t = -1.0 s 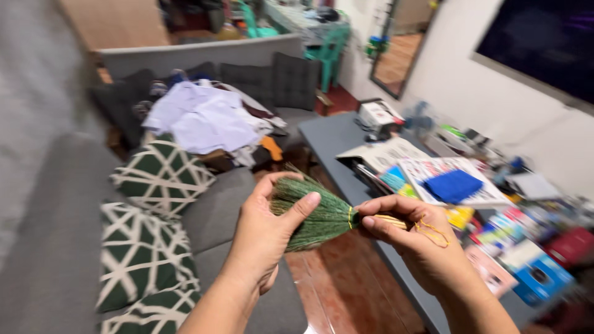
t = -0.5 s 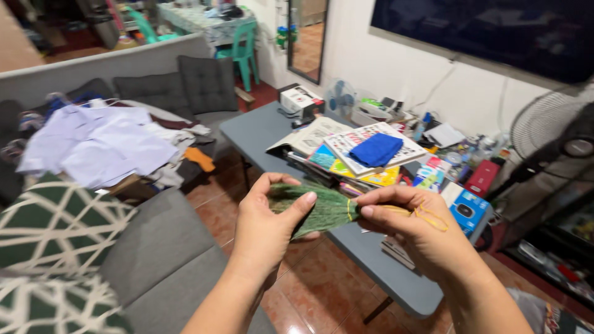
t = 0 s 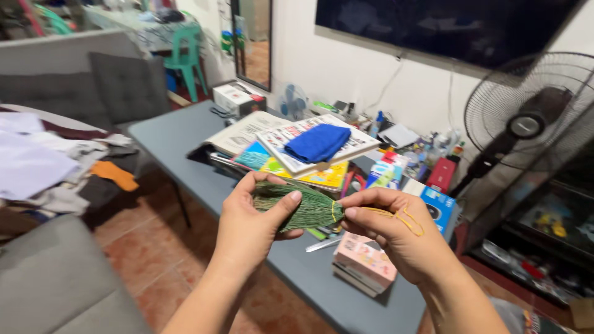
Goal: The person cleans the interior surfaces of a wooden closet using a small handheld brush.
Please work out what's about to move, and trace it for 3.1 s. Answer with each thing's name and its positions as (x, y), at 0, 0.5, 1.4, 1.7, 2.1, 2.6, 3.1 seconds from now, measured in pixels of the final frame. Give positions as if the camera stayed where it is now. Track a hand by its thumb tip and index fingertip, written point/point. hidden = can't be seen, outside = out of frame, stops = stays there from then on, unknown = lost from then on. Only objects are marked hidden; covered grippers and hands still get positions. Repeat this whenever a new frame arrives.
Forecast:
small green whisk brush: (314, 209) (326, 183) (261, 157) (244, 153) (233, 148) (269, 143) (298, 166)
left hand: (296, 196)/(285, 187) (312, 171)/(303, 166) (248, 143)/(243, 139) (227, 138)/(228, 136) (220, 137)/(224, 136) (246, 143)/(248, 136) (240, 175)/(243, 172)
right hand: (355, 212)/(347, 207) (357, 182)/(350, 180) (289, 162)/(290, 161) (269, 159)/(273, 155) (245, 155)/(250, 149) (281, 153)/(285, 145) (308, 174)/(312, 170)

